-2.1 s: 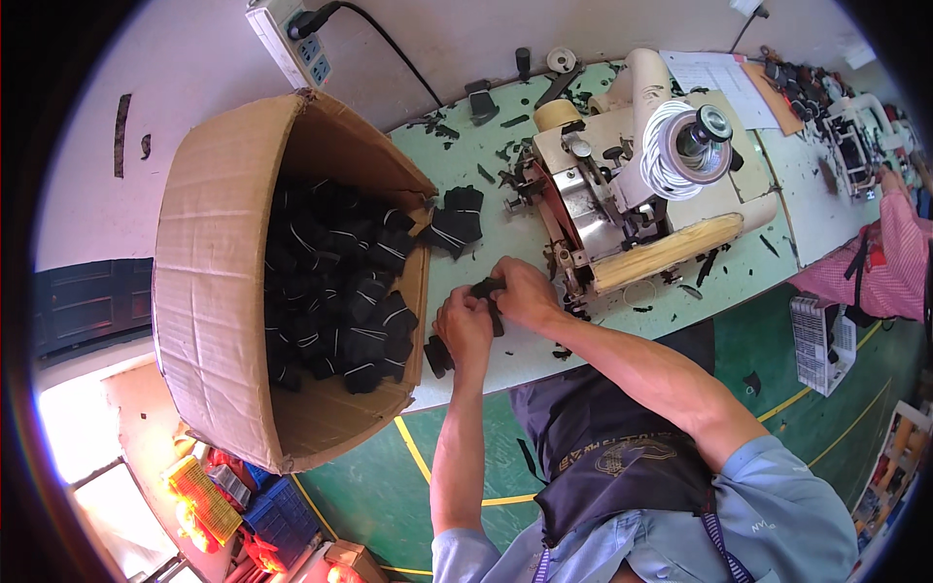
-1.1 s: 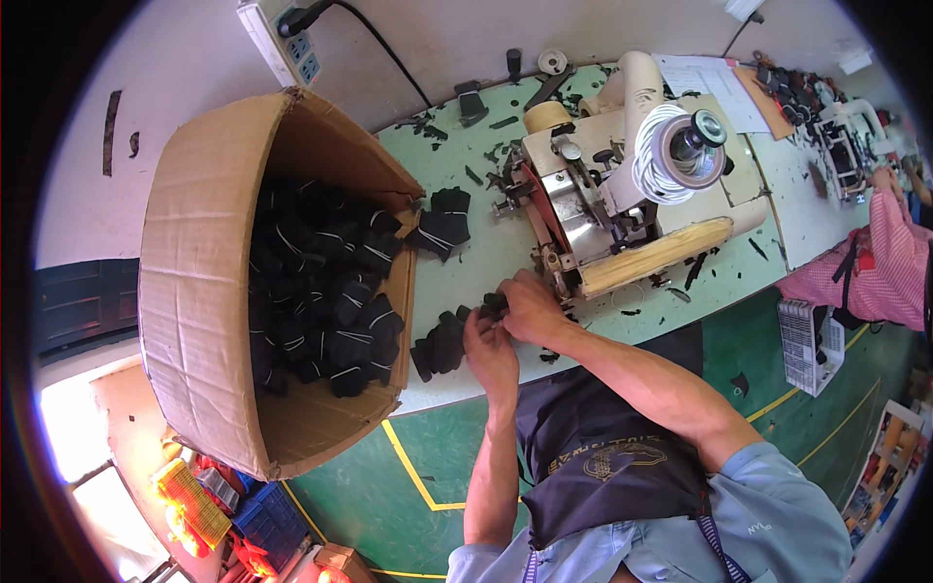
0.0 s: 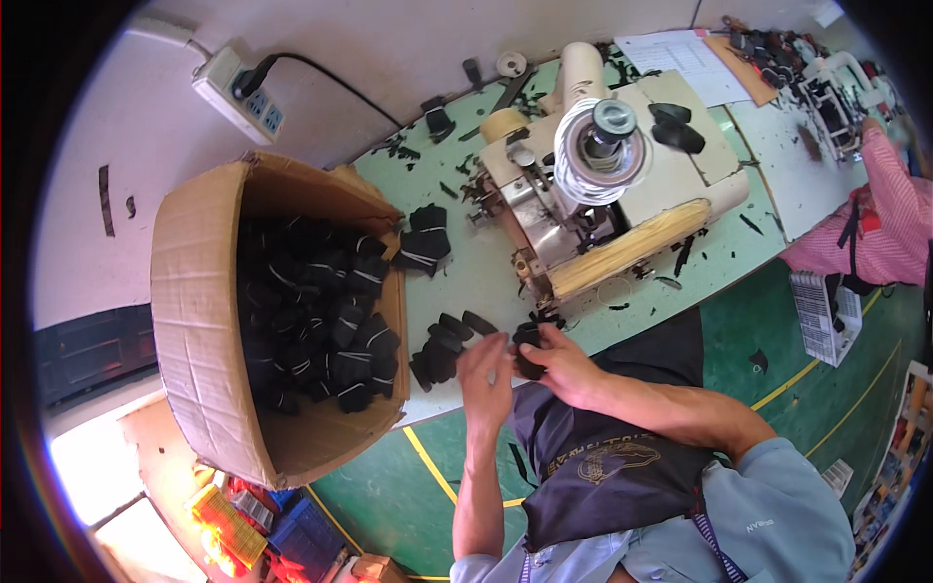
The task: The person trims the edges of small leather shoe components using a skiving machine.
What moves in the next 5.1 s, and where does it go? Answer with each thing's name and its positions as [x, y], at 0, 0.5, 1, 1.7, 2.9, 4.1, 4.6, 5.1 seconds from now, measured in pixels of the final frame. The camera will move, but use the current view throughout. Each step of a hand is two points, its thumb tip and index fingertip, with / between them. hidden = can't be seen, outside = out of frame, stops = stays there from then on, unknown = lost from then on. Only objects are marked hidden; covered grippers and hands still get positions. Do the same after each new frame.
stack of black leather pieces: [528, 350] [530, 350] [533, 341] [547, 342] [567, 320] [551, 281] [553, 282] [551, 274]
narrow black leather piece: [455, 326] [455, 326] [455, 326] [493, 332] hidden hidden hidden hidden
left hand: [505, 359]/[499, 334] [490, 332]/[476, 319] [505, 356]/[501, 342] [493, 341]/[484, 333] [560, 332]/[564, 306] [545, 256]/[533, 265] [550, 257]/[544, 260] [535, 252]/[528, 255]
right hand: [522, 343]/[519, 331] [527, 361]/[518, 342] [529, 358]/[519, 334] [549, 342]/[536, 328] [571, 319]/[572, 313] [619, 244]/[608, 238] [622, 245]/[610, 234] [624, 252]/[614, 242]

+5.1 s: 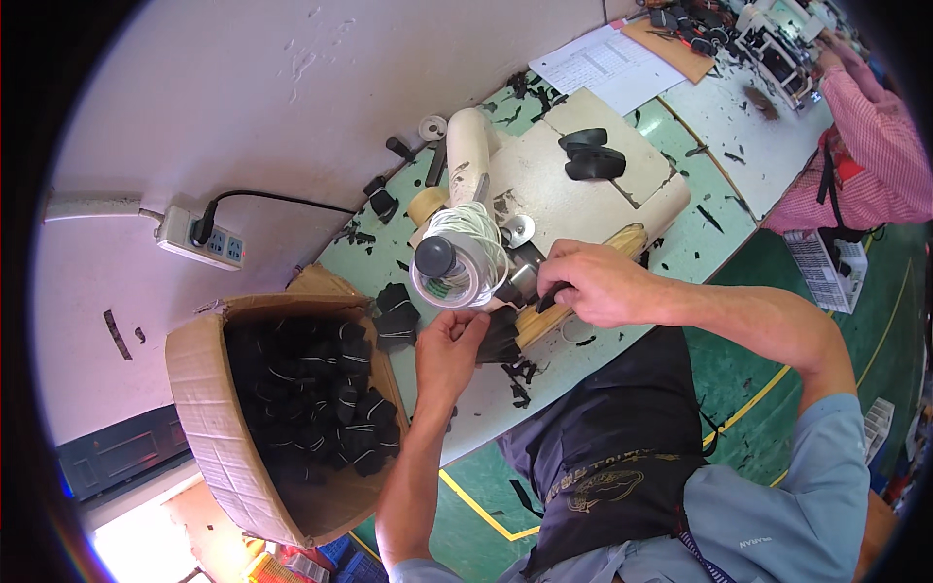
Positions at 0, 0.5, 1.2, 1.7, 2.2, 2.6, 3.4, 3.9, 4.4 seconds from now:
stack of black leather pieces: [500, 335] [515, 330] [506, 335] [527, 310] [553, 315] [541, 352] [550, 289] [561, 292] [560, 294]
left hand: [483, 316]/[481, 318] [498, 313]/[500, 314] [493, 324]/[490, 311] [495, 322]/[491, 312] [492, 327]/[492, 329] [511, 354]/[513, 337] [492, 327]/[490, 326] [489, 324]/[489, 322] [496, 321]/[495, 318]
right hand: [563, 299]/[551, 292] [545, 288]/[529, 279] [552, 293]/[540, 282] [561, 293]/[545, 280] [560, 321]/[542, 304] [551, 360]/[533, 348] [558, 297]/[543, 283] stops

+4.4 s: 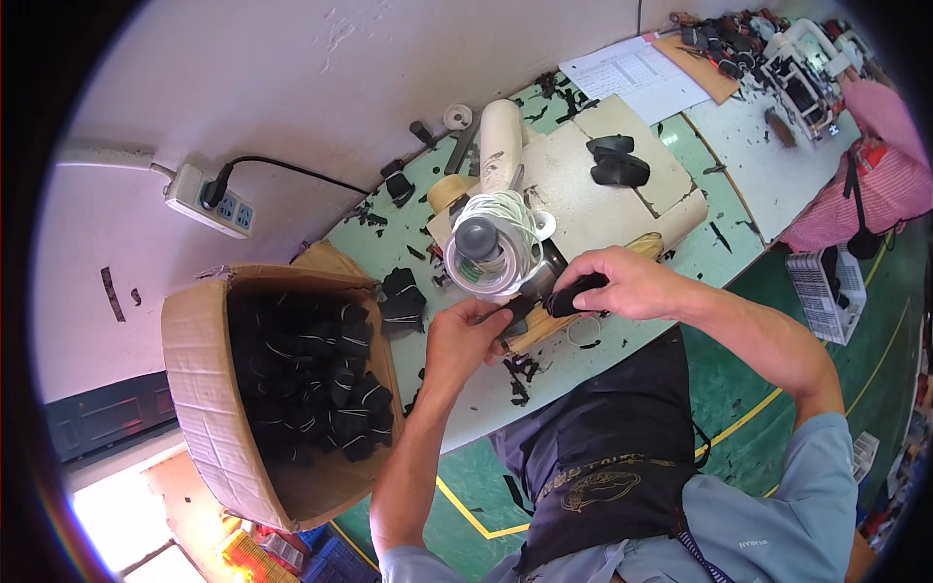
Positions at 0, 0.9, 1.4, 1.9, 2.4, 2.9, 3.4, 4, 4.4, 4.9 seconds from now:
stack of black leather pieces: [573, 294] [573, 323] [557, 360] [498, 368] [488, 380] [487, 371] [506, 336] [506, 333] stops
left hand: [505, 316]/[504, 312] [561, 357]/[555, 337] [558, 392]/[540, 355] [490, 377]/[491, 347] [484, 388]/[481, 359] [476, 372]/[482, 355] [504, 322]/[505, 333] [503, 323]/[503, 324] stops
right hand: [576, 300]/[560, 286] [594, 330]/[571, 297] [557, 379]/[536, 362] [569, 336]/[574, 308] [558, 325]/[553, 319] [592, 338]/[594, 328] [564, 285]/[559, 266] [577, 289]/[572, 279] [567, 287]/[560, 278] [571, 291]/[560, 273]

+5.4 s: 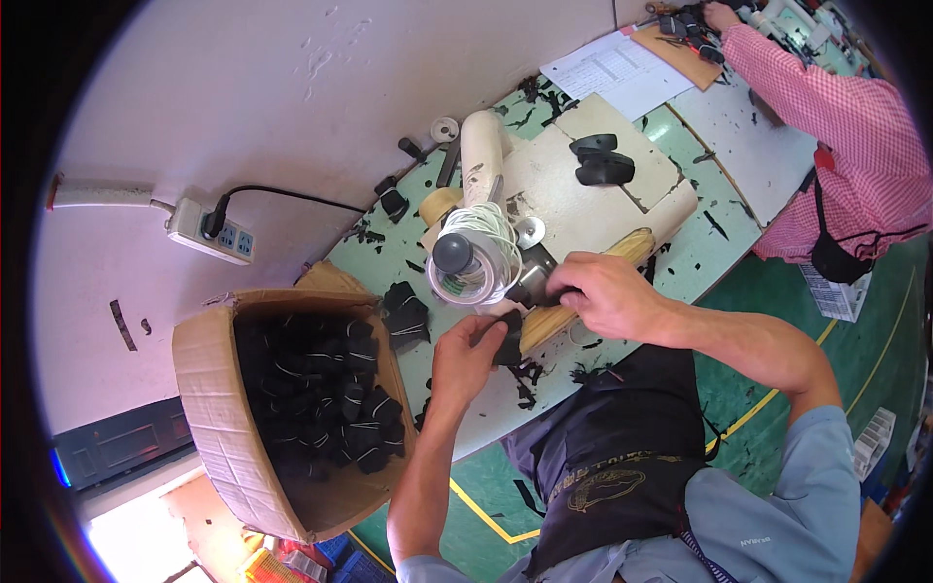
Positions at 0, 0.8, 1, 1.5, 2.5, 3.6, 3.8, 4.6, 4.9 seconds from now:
stack of black leather pieces: [509, 337] [510, 333] [516, 331] [509, 338] [535, 302] [542, 297] [575, 297] [602, 202] [593, 174]
left hand: [502, 324]/[502, 323] [504, 316]/[502, 310] [503, 310]/[498, 305] [501, 332]/[503, 326] [501, 323]/[500, 315] [511, 311]/[502, 303] [504, 321]/[495, 303] [460, 357]/[451, 343] [442, 341]/[436, 328]
right hand: [570, 296]/[557, 284] [569, 296]/[557, 288] [571, 303]/[558, 296] [577, 294]/[562, 278] [573, 290]/[556, 273] [560, 301]/[541, 283] [580, 308]/[561, 289] [621, 217]/[604, 195] [617, 196]/[608, 151]

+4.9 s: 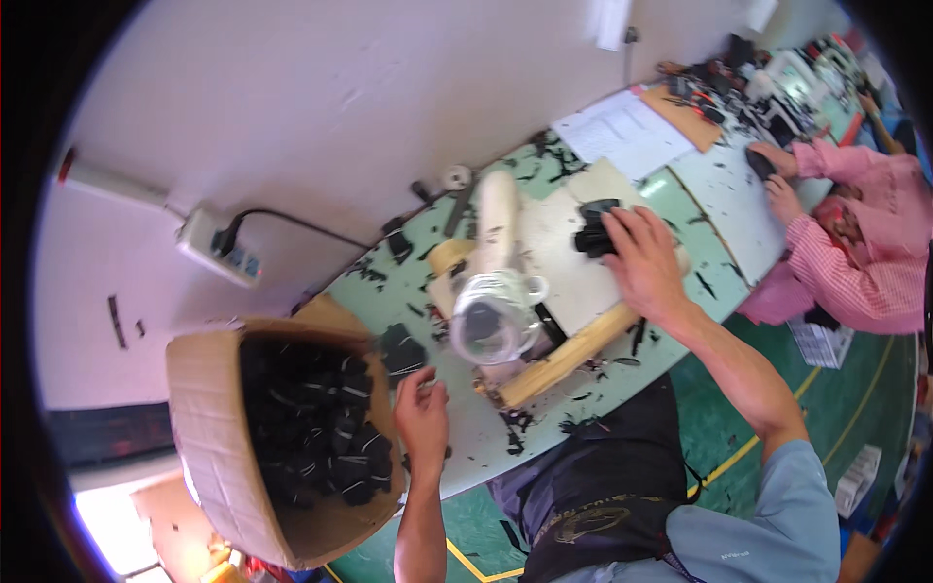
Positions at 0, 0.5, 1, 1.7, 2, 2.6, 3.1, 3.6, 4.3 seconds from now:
single black leather piece: hidden [400, 244] [420, 297] [491, 456] [544, 446] [589, 343] [613, 275] stops
left hand: [438, 385]/[433, 372] [419, 257]/[416, 252] [444, 269]/[436, 264] [468, 448]/[464, 443] [531, 436]/[531, 427] [496, 435]/[496, 426] [479, 409]/[481, 400] [474, 408]/[475, 399] [464, 375]/[469, 367]
right hand: [616, 258]/[612, 215] [640, 253]/[638, 224] [645, 256]/[642, 228] [603, 356]/[609, 346] [564, 434]/[559, 435] [621, 329]/[628, 309] [577, 369]/[589, 366] stops

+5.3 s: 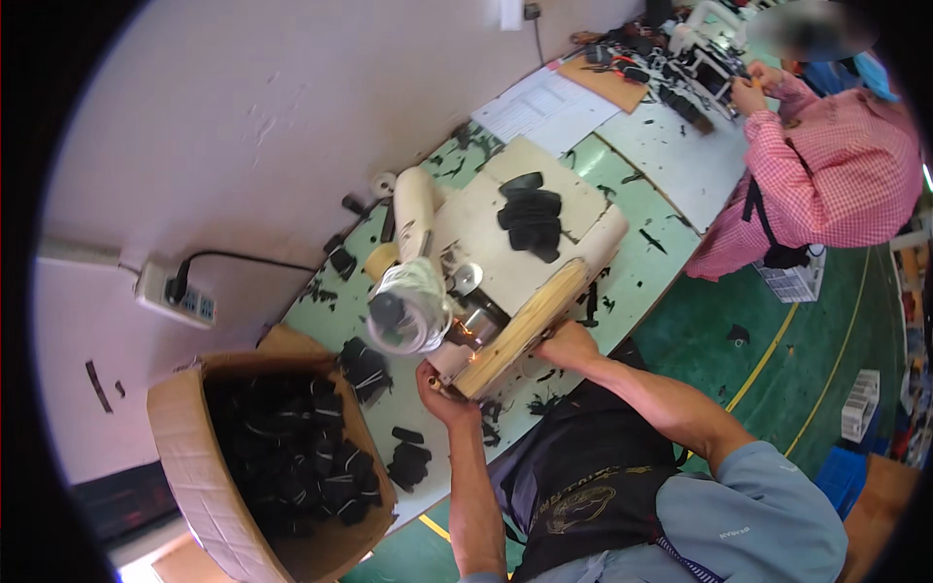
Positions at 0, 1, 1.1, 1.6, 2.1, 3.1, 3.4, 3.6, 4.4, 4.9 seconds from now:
small pile of black leather pieces: [408, 465] [408, 465] [408, 465] [408, 465] [406, 463] [408, 461] [412, 449] [409, 460] [432, 441] [433, 441]
left hand: [424, 368]/[433, 355] [416, 482]/[399, 485] [417, 480]/[402, 483] [420, 479]/[409, 485] [420, 468]/[402, 471] [412, 468]/[401, 460] [419, 456]/[417, 447] [408, 461]/[407, 455] [445, 447]/[421, 427] [447, 440]/[423, 422]
right hand: [536, 345]/[545, 336] [522, 394]/[529, 400] [487, 447]/[493, 438] [426, 426]/[421, 416] [434, 456]/[426, 441] [419, 464]/[412, 450] [421, 445]/[417, 434] [432, 431]/[427, 427] [453, 440]/[423, 425] [448, 441]/[418, 425]

